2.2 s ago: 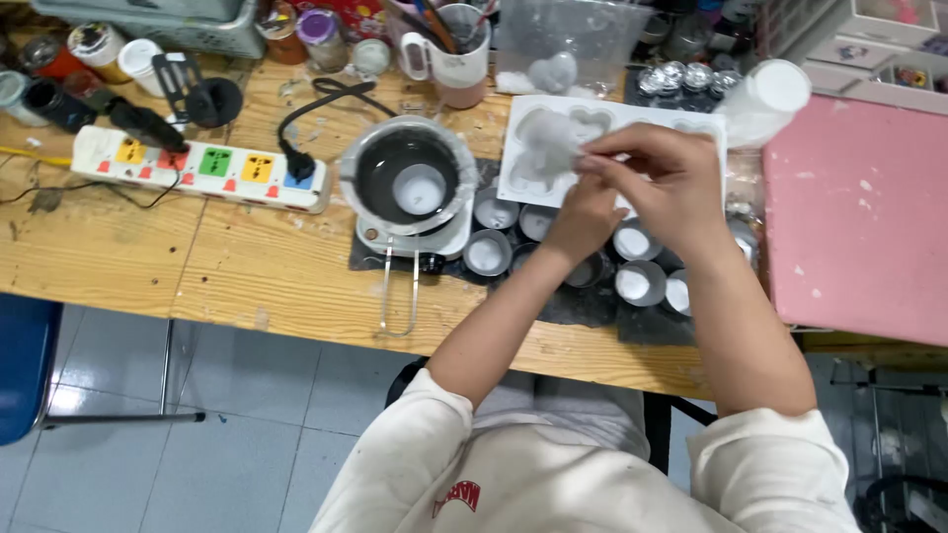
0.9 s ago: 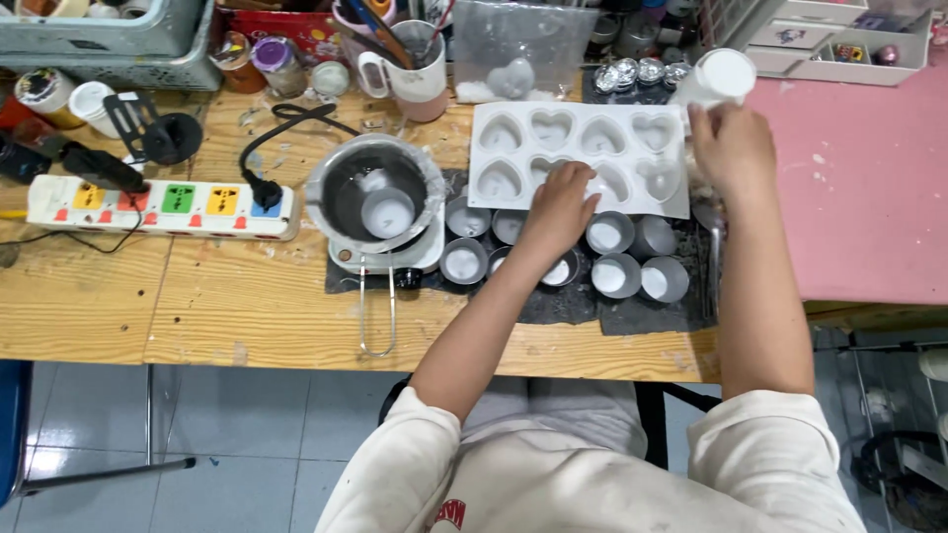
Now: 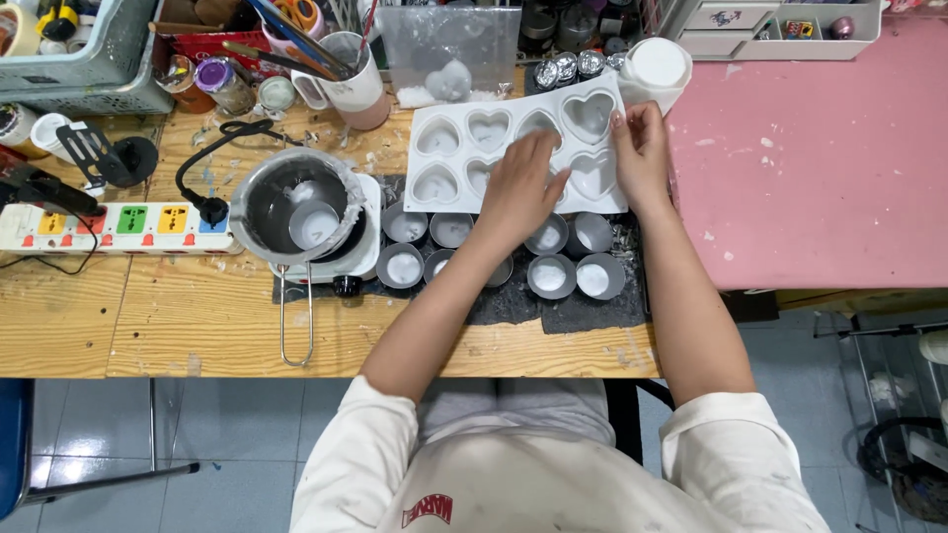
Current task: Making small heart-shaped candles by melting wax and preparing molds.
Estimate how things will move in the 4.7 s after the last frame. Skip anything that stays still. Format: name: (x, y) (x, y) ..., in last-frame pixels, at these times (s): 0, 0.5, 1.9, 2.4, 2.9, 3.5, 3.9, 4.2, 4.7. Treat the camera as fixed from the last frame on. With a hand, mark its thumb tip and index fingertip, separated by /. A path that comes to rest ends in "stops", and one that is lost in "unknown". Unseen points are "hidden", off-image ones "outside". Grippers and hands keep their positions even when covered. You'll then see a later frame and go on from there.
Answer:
left hand: (566, 175)/(555, 139) (590, 95)/(595, 90) (592, 75)/(572, 67) (574, 134)/(587, 106) (581, 145)/(584, 111) (575, 135)/(568, 128) (579, 114)/(565, 104) (595, 130)/(576, 141) (576, 128)/(564, 136)
right hand: (614, 117)/(623, 122) (609, 112)/(616, 117) (618, 110)/(623, 107) (620, 112)/(624, 110) (623, 111)/(627, 109) (597, 141)/(618, 116) stops

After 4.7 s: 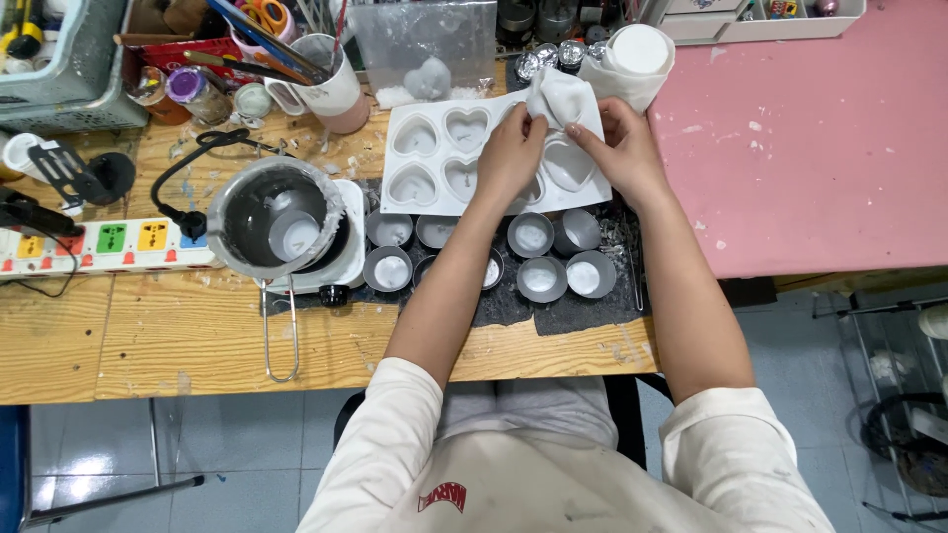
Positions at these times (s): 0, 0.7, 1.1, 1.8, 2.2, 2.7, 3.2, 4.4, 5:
thin translucent wax heart: (564, 101) (564, 101) (552, 113) (557, 114) (555, 113) (555, 109) (581, 104) (287, 190) (333, 212)
left hand: (544, 120)/(534, 128) (548, 118)/(545, 131) (550, 126)/(543, 133) (553, 125)/(547, 134) (548, 122)/(542, 137) (537, 108)/(534, 130) (562, 110)/(573, 115) (506, 224)/(498, 204) (503, 226)/(501, 221)
right hand: (569, 132)/(580, 116) (578, 130)/(584, 116) (575, 141)/(565, 112) (575, 120)/(598, 94) (576, 123)/(602, 106) (581, 121)/(592, 106) (617, 99)/(604, 99) (256, 198)/(257, 184) (389, 136)/(397, 124)

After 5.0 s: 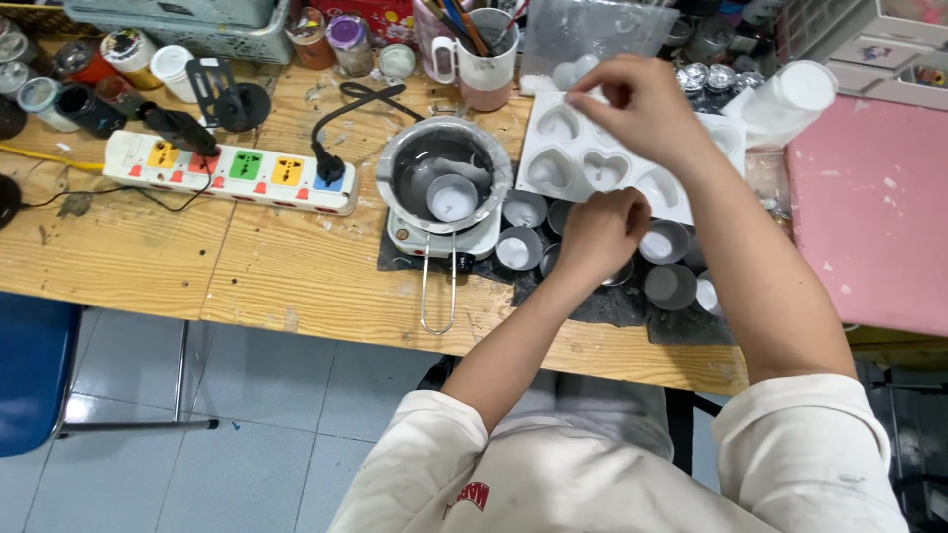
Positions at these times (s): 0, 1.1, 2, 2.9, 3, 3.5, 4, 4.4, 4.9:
white silicone heart mold: (633, 160) (647, 154) (648, 154) (646, 160) (646, 160) (646, 160) (657, 159) (642, 160) (654, 161)
thin translucent wax heart: (660, 140) (660, 140) (660, 140) (671, 112) (667, 126) (593, 137) (482, 160) stops
left hand: (647, 219)/(642, 215) (693, 166)/(699, 100) (696, 164)/(705, 120) (690, 106)/(678, 104) (680, 119)/(672, 116) (643, 166)/(640, 149) (663, 181)/(664, 163) (648, 181)/(646, 165) (647, 196)/(641, 138)
right hand: (574, 106)/(582, 96) (699, 113)/(717, 95) (710, 105)/(719, 93) (726, 100)/(724, 98) (725, 112)/(728, 106) (656, 116)/(663, 104) (492, 142)/(492, 134) (613, 71)/(611, 63) (658, 114)/(671, 115)

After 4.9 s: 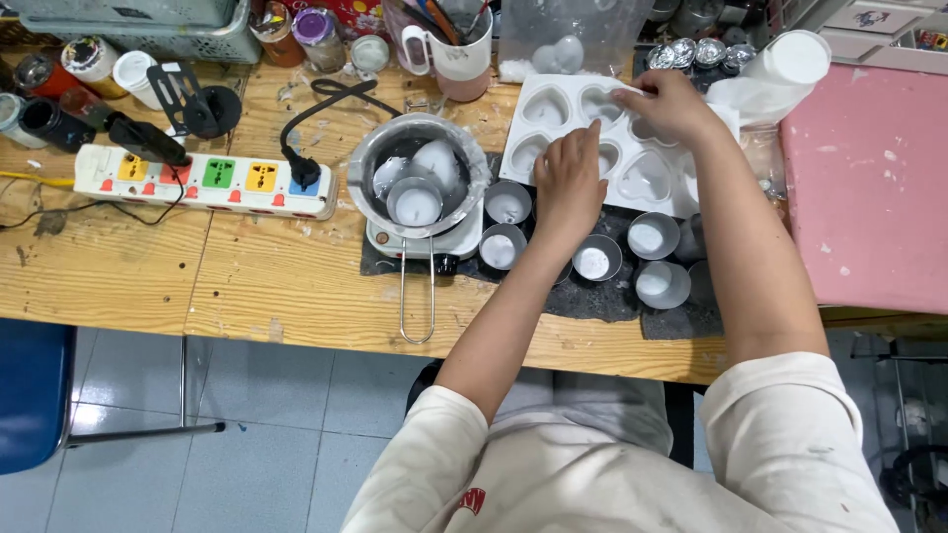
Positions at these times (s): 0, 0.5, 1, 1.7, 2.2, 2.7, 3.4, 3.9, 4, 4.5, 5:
thin translucent wax heart: (600, 108) (600, 108) (600, 108) (600, 108) (600, 108) (600, 108) (589, 124) (594, 120) (597, 121) (601, 118) (603, 110)
left hand: (604, 184)/(593, 124) (625, 152)/(611, 91) (624, 154)/(620, 86) (623, 131)/(595, 152) (605, 131)/(591, 140) (591, 133)/(584, 136) (600, 131)/(588, 142) (600, 128)/(589, 146) (599, 128)/(589, 144) (600, 119)/(605, 140) (624, 140)/(617, 143)
right hand: (616, 98)/(631, 98) (637, 88)/(652, 83) (639, 87)/(652, 80) (630, 97)/(638, 89) (612, 107)/(621, 87) (621, 95)/(634, 75) (631, 73)/(648, 58) (626, 72)/(638, 57) (624, 76)/(636, 63) (633, 136)/(624, 111) (637, 105)/(631, 93)

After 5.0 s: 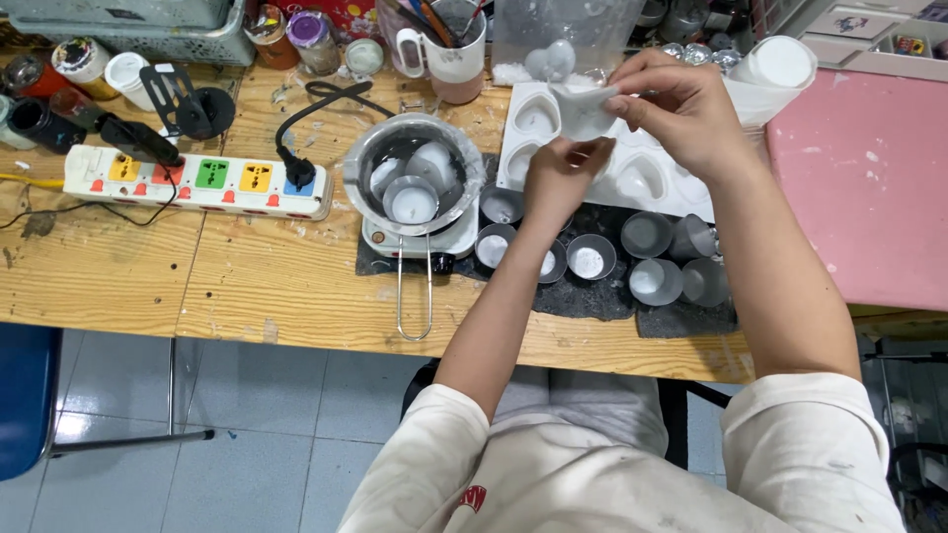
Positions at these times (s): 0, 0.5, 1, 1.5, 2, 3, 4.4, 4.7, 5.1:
white silicone heart mold: (610, 151) (611, 141) (606, 141) (620, 145) (631, 139) (659, 138) stops
thin translucent wax heart: (584, 111) (428, 150) (429, 154) (455, 155) stops
left hand: (604, 141)/(598, 143) (603, 161)/(608, 138) (597, 147)/(600, 146) (576, 161)/(577, 136) (580, 160)/(584, 137) (559, 140)/(559, 90) (601, 111)/(606, 82) (595, 108)/(597, 94) (598, 108)/(593, 91)
right hand: (614, 106)/(608, 95) (443, 131)/(443, 123) (441, 141)/(441, 132) (649, 57)/(657, 48) (734, 150)/(750, 134) (633, 147)/(632, 129) (619, 74)/(647, 68) (622, 72)/(645, 69) (622, 63)/(642, 56)

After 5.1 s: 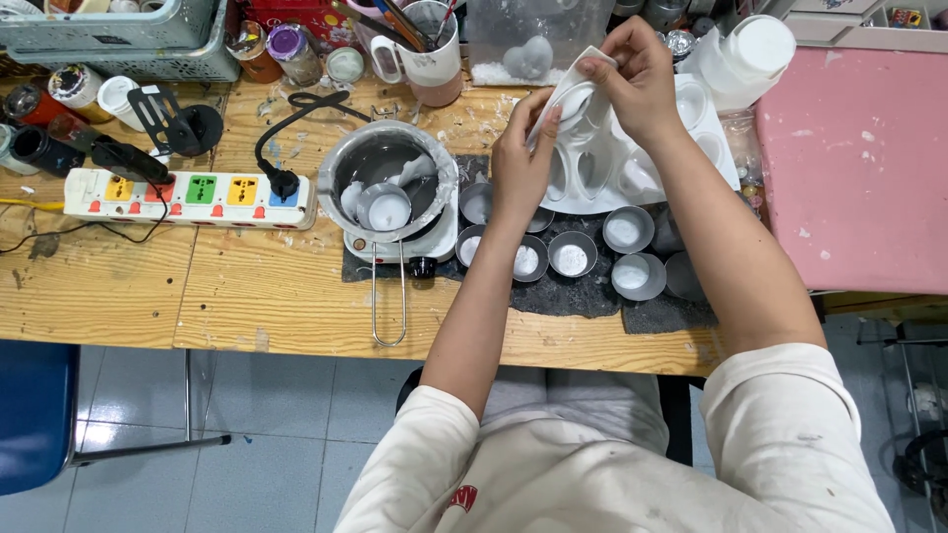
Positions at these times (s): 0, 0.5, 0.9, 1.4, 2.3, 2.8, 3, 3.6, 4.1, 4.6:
thin translucent wax heart: (576, 105) (572, 101) (584, 100) (588, 106) (638, 77) (460, 100) (395, 136) (394, 147) stops
left hand: (555, 111)/(553, 93) (544, 113)/(544, 94) (533, 113)/(536, 100) (534, 112)/(533, 107) (549, 122)/(522, 88) (555, 137)/(512, 126) (551, 150)/(514, 108) (542, 141)/(522, 108) (552, 129)/(544, 128) (552, 119)/(553, 130)
right hand: (584, 63)/(604, 54) (568, 139)/(562, 112) (605, 125)/(590, 118) (605, 123)/(606, 114) (647, 82)/(649, 72) (474, 96)/(468, 83) (401, 128)/(391, 113) (415, 133)/(420, 122) (592, 150)/(588, 130) (592, 142)/(591, 128)

